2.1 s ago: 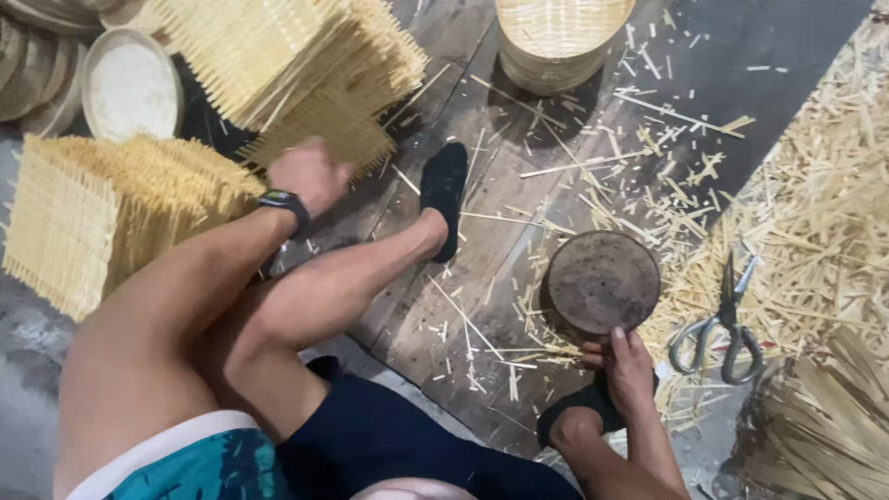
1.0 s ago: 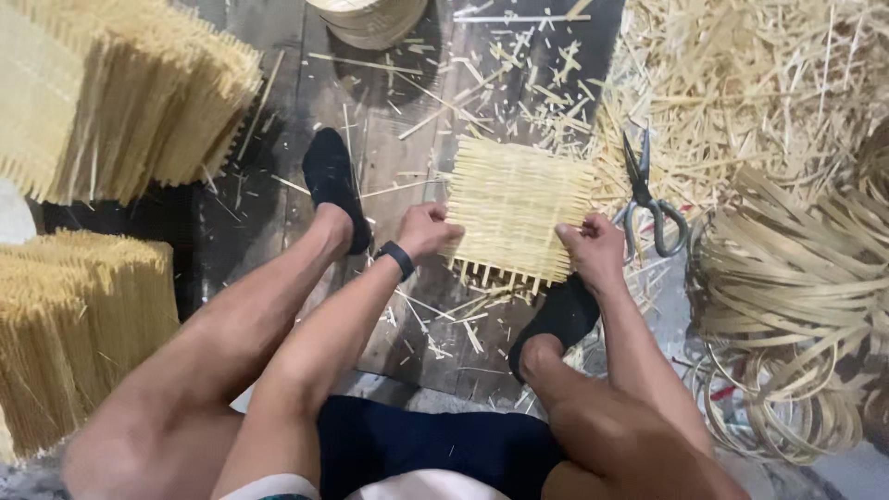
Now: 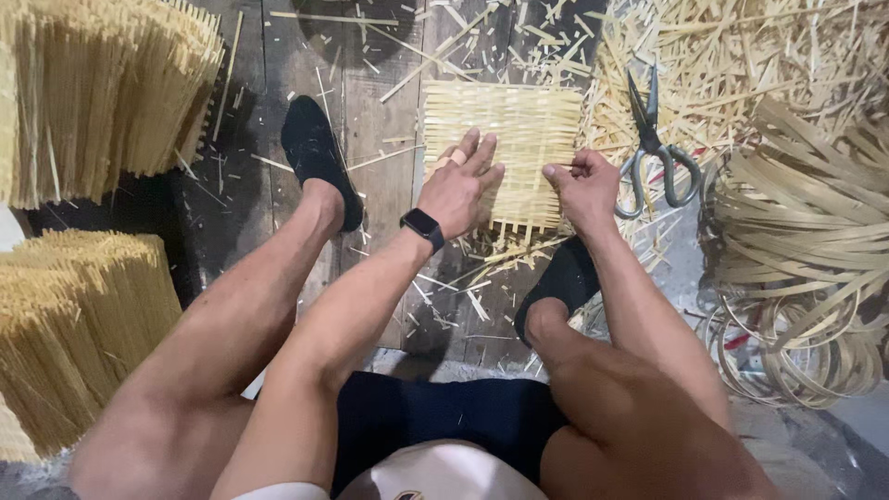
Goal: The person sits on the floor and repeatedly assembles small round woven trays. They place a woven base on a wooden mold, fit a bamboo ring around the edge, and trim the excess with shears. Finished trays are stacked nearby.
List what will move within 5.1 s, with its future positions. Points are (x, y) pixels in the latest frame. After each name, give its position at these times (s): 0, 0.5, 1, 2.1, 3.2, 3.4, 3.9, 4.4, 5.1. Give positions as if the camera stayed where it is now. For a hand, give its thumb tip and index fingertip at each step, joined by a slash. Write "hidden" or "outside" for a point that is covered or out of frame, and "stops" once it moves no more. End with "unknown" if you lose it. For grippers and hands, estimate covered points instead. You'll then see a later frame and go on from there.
woven bamboo mat (tray base): (500, 153) (511, 145) (535, 143) (538, 132) stops
bamboo ring: hidden hidden outside (719, 288) (699, 297) (681, 285) (575, 106) (541, 104) (510, 139)
left hand: (480, 203)/(502, 166) (490, 212)/(514, 169) (549, 184)/(555, 133) (644, 128)/(622, 200) (635, 58)/(620, 164) (610, 57)/(607, 158) (442, 23)/(462, 64) (458, 52)/(449, 92) (460, 131)/(450, 122)
right hand: (547, 169)/(556, 167) (584, 171)/(601, 159) (869, 312)/(877, 318) (803, 169)/(838, 136) (633, 204)/(670, 200) (631, 184)/(659, 176) (626, 170)/(651, 130) (679, 52)/(658, 103) (584, 140)/(581, 120)

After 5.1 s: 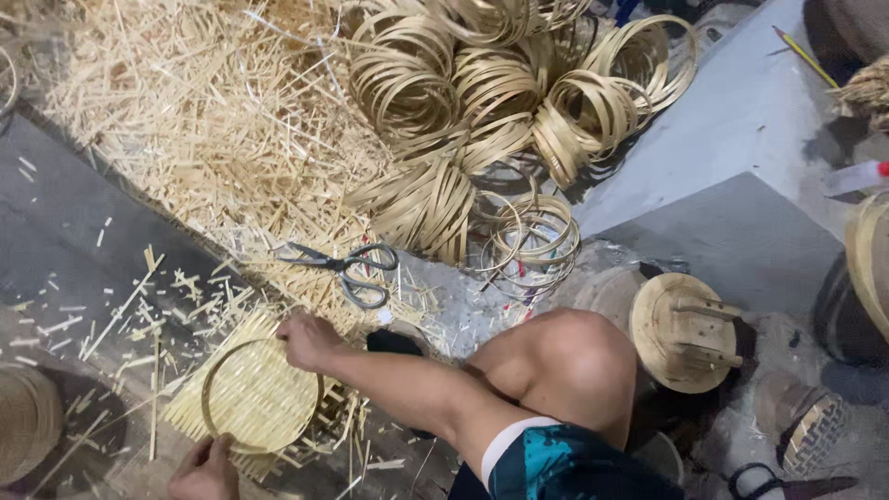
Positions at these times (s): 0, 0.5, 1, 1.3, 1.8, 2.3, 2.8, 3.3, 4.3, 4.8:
woven bamboo mat (tray base): (258, 393) (258, 393) (258, 393) (258, 393) (258, 393) (258, 393) (236, 390) (244, 397) (232, 387) (226, 386)
left hand: (227, 433)/(217, 436) (222, 428)/(214, 428) (228, 432)/(214, 431) (224, 426)/(219, 432) (228, 430)/(220, 434) (214, 428)/(209, 432) (218, 372)/(215, 366) (219, 361)/(219, 364) (206, 374)/(205, 370) (212, 369)/(213, 364)
right hand: (296, 346)/(282, 340) (298, 338)/(297, 329) (273, 338)/(280, 332) (272, 340)/(283, 335) (281, 348)/(285, 339) (280, 347)/(284, 339) (277, 460)/(242, 428) (226, 350)/(233, 347) (272, 457)/(233, 408) (265, 427)/(238, 408)

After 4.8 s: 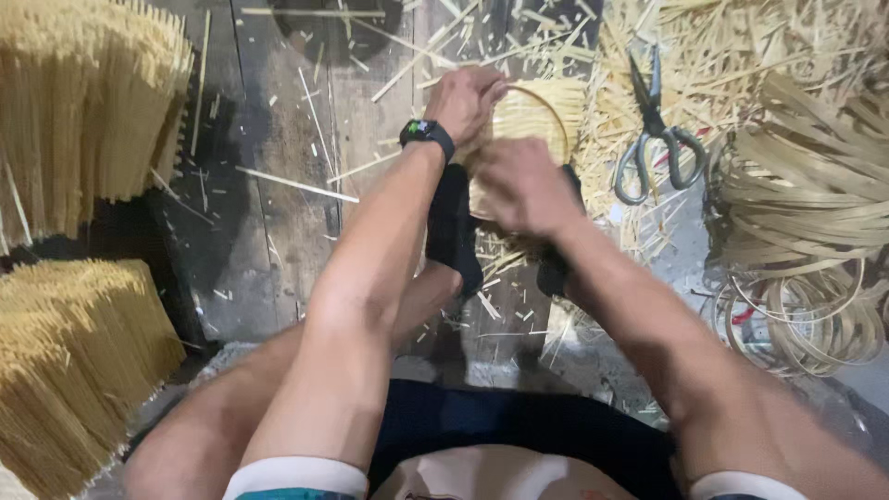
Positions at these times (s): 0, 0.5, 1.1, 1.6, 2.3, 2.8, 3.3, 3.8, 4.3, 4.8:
woven bamboo mat (tray base): (517, 132) (508, 160) (497, 162) (508, 151) (513, 129) hidden hidden hidden hidden hidden
round wooden mold: hidden hidden hidden hidden hidden (512, 138) (523, 172) (550, 174) (539, 174) (532, 170)
metal shears: (653, 128) (653, 128) (653, 128) (653, 128) (653, 128) (653, 128) (653, 128) (653, 128) (638, 166) (640, 198)
left hand: (503, 84)/(502, 77) (508, 97)/(510, 93) (449, 135)/(445, 129) (463, 126)/(451, 116) (509, 84)/(504, 64) (498, 208)/(514, 194) (440, 161)/(440, 148) (526, 176)/(504, 146) (573, 205)/(526, 147) (567, 204)/(524, 142)
right hand: (488, 195)/(488, 153) (537, 84)/(522, 91) (454, 102)/(487, 103) (526, 75)/(538, 52) outside (625, 194)/(631, 163) (495, 203)/(496, 143) (576, 181)/(605, 129) (643, 212)/(655, 212) (640, 234)/(646, 224)

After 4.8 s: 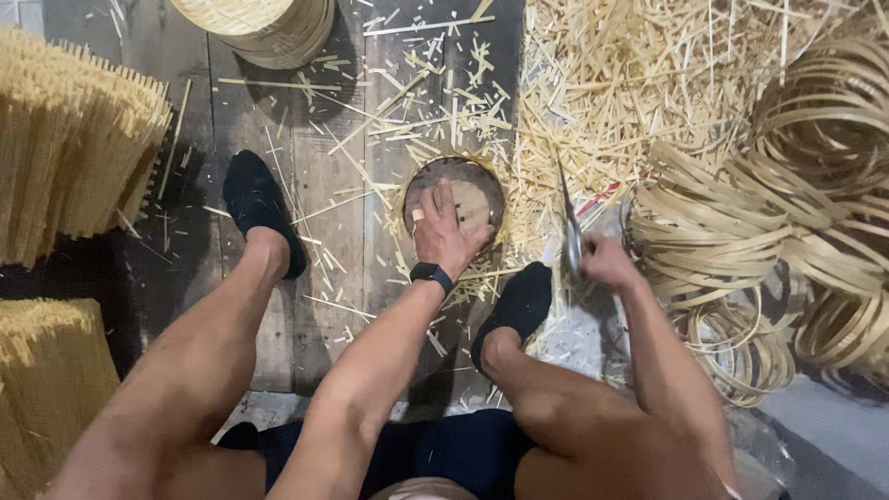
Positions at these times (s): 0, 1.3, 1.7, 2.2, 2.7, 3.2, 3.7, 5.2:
round wooden mold: (454, 203) (462, 217) (454, 215) (453, 219) (455, 218) (453, 219) (451, 216) (444, 223)
metal shears: (571, 229) (528, 198) (521, 198) (518, 198) (528, 209) (533, 206) (530, 204) (521, 206)
left hand: (489, 231)/(444, 179) (465, 263)/(479, 195) (476, 253)/(462, 186) (466, 258)/(474, 197) (479, 251)/(451, 187) (469, 259)/(470, 198) (476, 250)/(458, 186) (468, 259)/(455, 190)
right hand: (570, 260)/(578, 252) (540, 217)/(568, 203) (534, 221)/(559, 203) (541, 215)/(556, 208) (538, 229)/(557, 222) (540, 226)/(564, 214) (543, 220)/(564, 205) (543, 219)/(558, 212)

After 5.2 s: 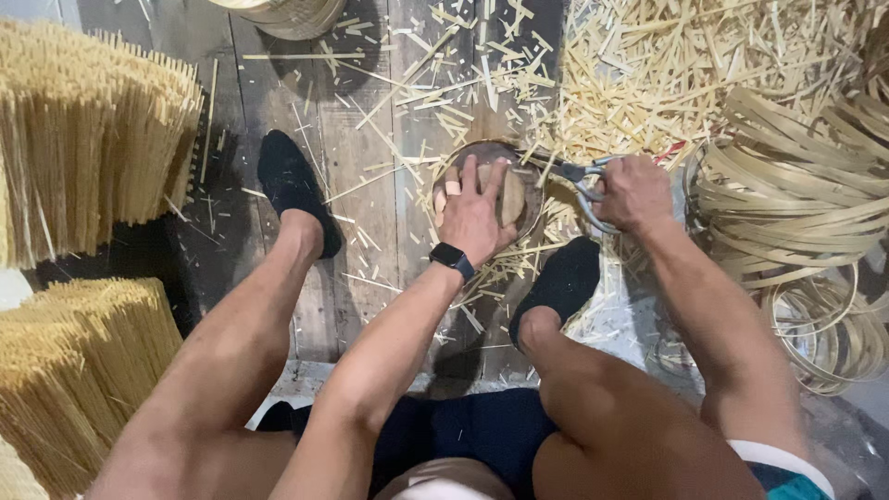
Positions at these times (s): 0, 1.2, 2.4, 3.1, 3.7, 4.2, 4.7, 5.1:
woven bamboo mat (tray base): hidden hidden hidden hidden hidden (530, 176) (491, 164) (472, 144)
round wooden mold: (486, 193) (496, 191) (505, 196) (505, 169) (510, 160) (543, 178) (555, 192) (567, 200)
metal shears: (572, 174) (641, 136) (642, 115) stops
left hand: (511, 232)/(499, 158) (517, 228)/(516, 163) (458, 187)/(455, 188) (473, 201)/(476, 207) (482, 194)/(482, 196) (507, 196)/(499, 165) (447, 124)/(457, 137) (425, 172)/(429, 163)
right hand: (597, 187)/(615, 179) (627, 175)/(657, 173) (555, 205)/(555, 207) (545, 191)/(543, 200) (546, 191)/(543, 197) (555, 190)/(551, 177) (585, 206)/(583, 194) (603, 226)/(580, 190)

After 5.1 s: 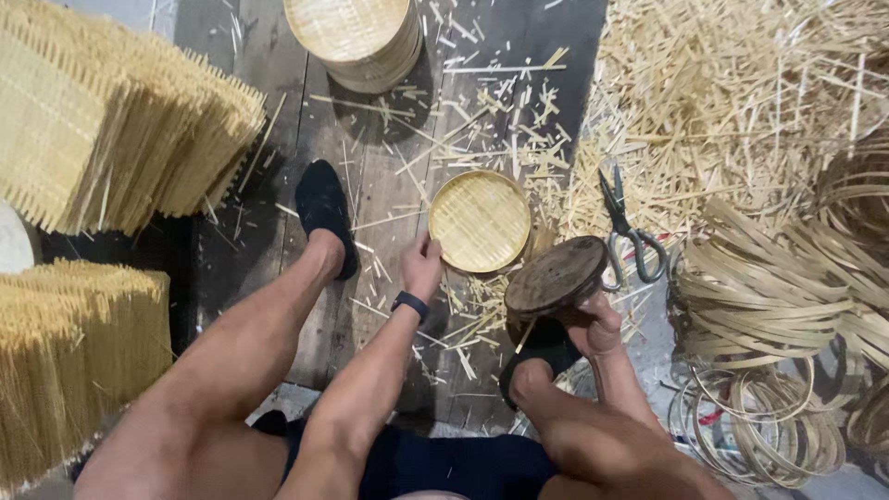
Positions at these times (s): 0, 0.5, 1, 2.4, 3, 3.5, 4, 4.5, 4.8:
woven bamboo mat (tray base): (479, 222) (479, 120) outside (332, 19) stops
round wooden mold: (556, 278) (530, 278) (525, 272) (523, 236) (507, 222) (505, 220) hidden hidden hidden
woven bamboo mat: hidden hidden hidden (52, 123) (71, 114) (67, 125) (501, 230) stops
left hand: (434, 239)/(438, 233) (429, 172)/(439, 161) (343, 50)/(352, 45) (148, 147)/(108, 133) (141, 168)/(93, 154) outside (454, 265)/(482, 243) (459, 232)/(450, 227) (459, 233)/(443, 221)
right hand: (584, 303)/(567, 271) (557, 299)/(543, 261) (554, 290)/(540, 257) (552, 250)/(541, 244) (531, 255)/(514, 269) (541, 261)/(522, 271) (574, 241)/(562, 242) (550, 252)/(556, 251) (548, 250)/(558, 253)

